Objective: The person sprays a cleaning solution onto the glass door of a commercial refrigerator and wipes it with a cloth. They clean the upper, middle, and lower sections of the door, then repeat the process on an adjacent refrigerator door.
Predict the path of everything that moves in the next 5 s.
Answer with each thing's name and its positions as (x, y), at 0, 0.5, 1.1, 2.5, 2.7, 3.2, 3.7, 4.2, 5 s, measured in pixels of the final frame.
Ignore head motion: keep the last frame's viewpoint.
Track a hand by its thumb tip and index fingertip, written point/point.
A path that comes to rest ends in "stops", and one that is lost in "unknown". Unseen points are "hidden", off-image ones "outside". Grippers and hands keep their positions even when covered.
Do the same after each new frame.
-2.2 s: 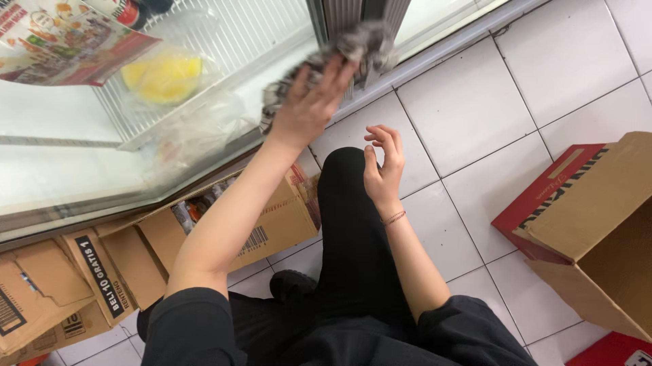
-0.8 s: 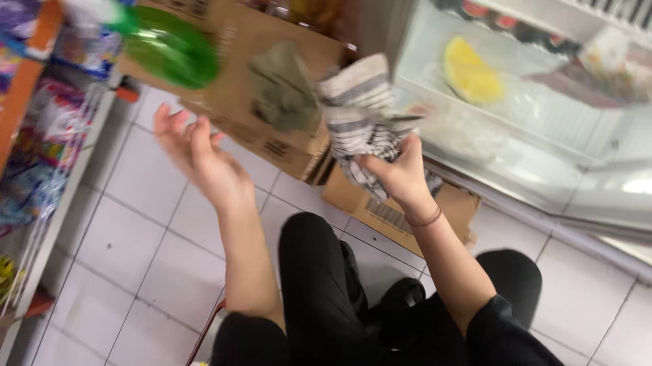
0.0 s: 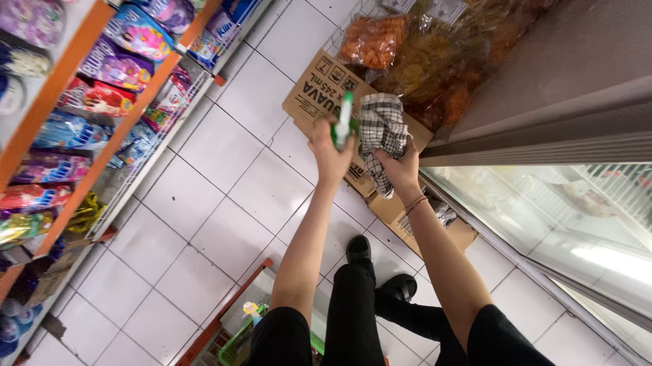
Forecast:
green spray bottle: (343, 124) (368, 198) outside hidden hidden hidden hidden hidden outside
black-and-white checkered cloth: (383, 134) (434, 185) outside hidden hidden hidden hidden hidden outside
left hand: (350, 131)/(338, 121) (400, 213)/(394, 206) outside unknown
right hand: (376, 151)/(392, 133) (427, 217)/(432, 189) outside unknown

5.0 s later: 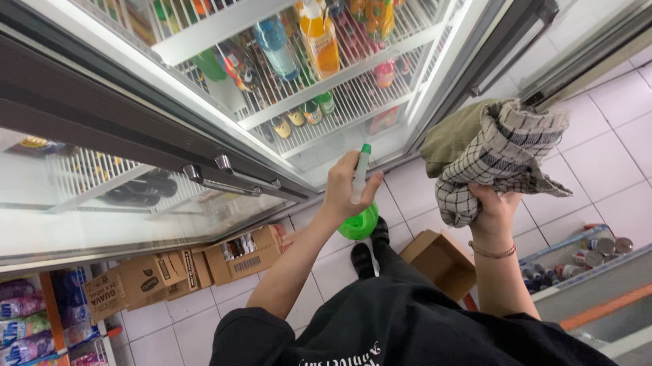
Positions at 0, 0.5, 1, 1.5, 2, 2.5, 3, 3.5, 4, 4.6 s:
green spray bottle: (358, 216) (321, 257) (330, 274) (401, 224) (597, 294) outside outside outside stops
black-and-white checkered cloth: (501, 158) (467, 172) (482, 191) (511, 221) (600, 349) outside outside outside outside outside
olive green cloth: (451, 137) (420, 160) (439, 177) (475, 199) (589, 303) outside outside outside outside outside
left hand: (378, 175)/(363, 165) (331, 217)/(320, 212) (342, 233)/(333, 228) (408, 219)/(400, 213) (568, 276)/(578, 268) outside outside outside outside (588, 360)/(598, 354)
right hand: (474, 185)/(491, 153) (447, 198)/(461, 172) (462, 214)/(481, 191) (489, 237)/(516, 221) (562, 348)/(604, 349) outside outside outside outside outside

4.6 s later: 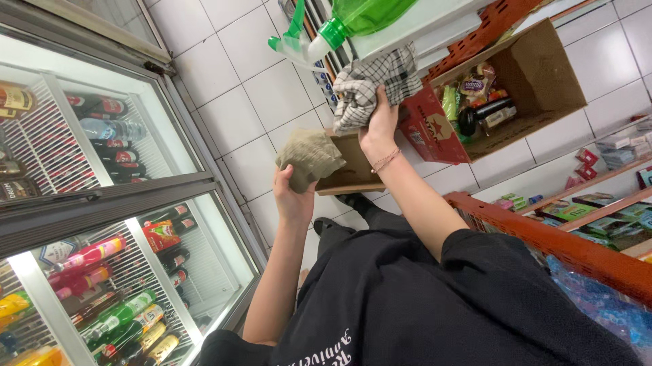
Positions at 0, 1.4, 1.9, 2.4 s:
black-and-white checkered cloth: (375, 86) (353, 85) (353, 85) hidden
olive green cloth: (310, 158) (289, 170) (192, 235) outside
left hand: (289, 170)/(291, 150) (274, 187)/(261, 175) (179, 272)/(160, 258) outside
right hand: (381, 89)/(384, 80) (305, 157)/(298, 153) (208, 210)/(201, 205) outside

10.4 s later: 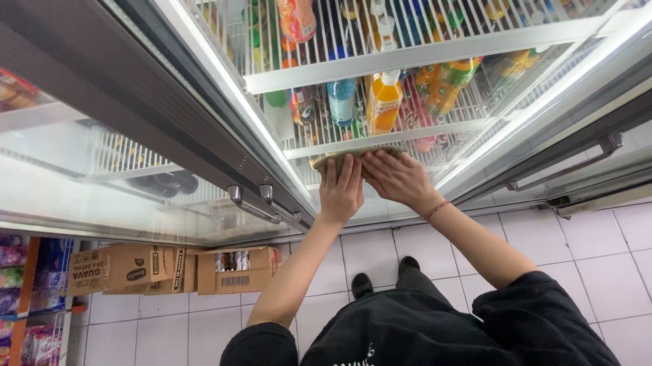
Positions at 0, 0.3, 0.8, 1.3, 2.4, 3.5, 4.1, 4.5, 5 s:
olive green cloth: (359, 156) (452, 21) (405, 165) hidden hidden (516, 94) (465, 94) (418, 154) (384, 98)
left hand: (360, 176)/(358, 158) (428, 41)/outside (400, 186)/(404, 168) (593, 9)/outside outside (499, 130)/(513, 102) (454, 133)/(461, 105) (405, 168)/(416, 150) (360, 138)/(376, 111)

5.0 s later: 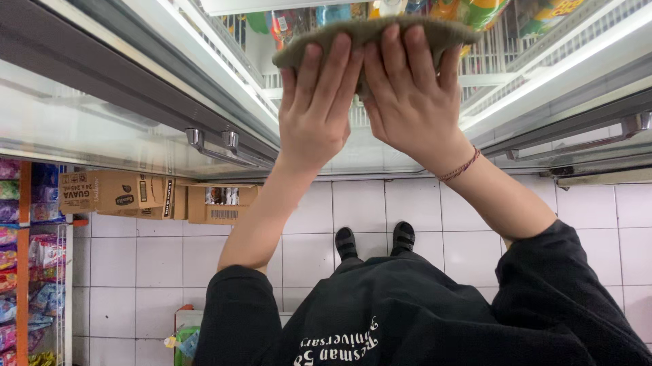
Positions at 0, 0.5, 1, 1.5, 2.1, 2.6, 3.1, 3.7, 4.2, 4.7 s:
olive green cloth: (371, 39) (329, 136) (263, 85) (308, 140) (333, 117) (358, 139) (400, 117) (403, 126) (483, 118) (530, 119)
left hand: (336, 89)/(356, 56) (317, 160)/(324, 138) (266, 117)/(255, 94) (305, 155)/(302, 142) (336, 130)/(330, 115) (365, 150)/(358, 138) (399, 131)/(401, 115) (402, 139)/(403, 126) (472, 125)/(491, 118) unknown
right hand: (375, 97)/(377, 53) (340, 151)/(332, 136) (286, 116)/(269, 93) (325, 151)/(311, 143) (351, 141)/(345, 125) (369, 154)/(364, 144) (399, 135)/(409, 115) (401, 142)/(409, 126) (472, 125)/(501, 109) (512, 126)/(552, 115)

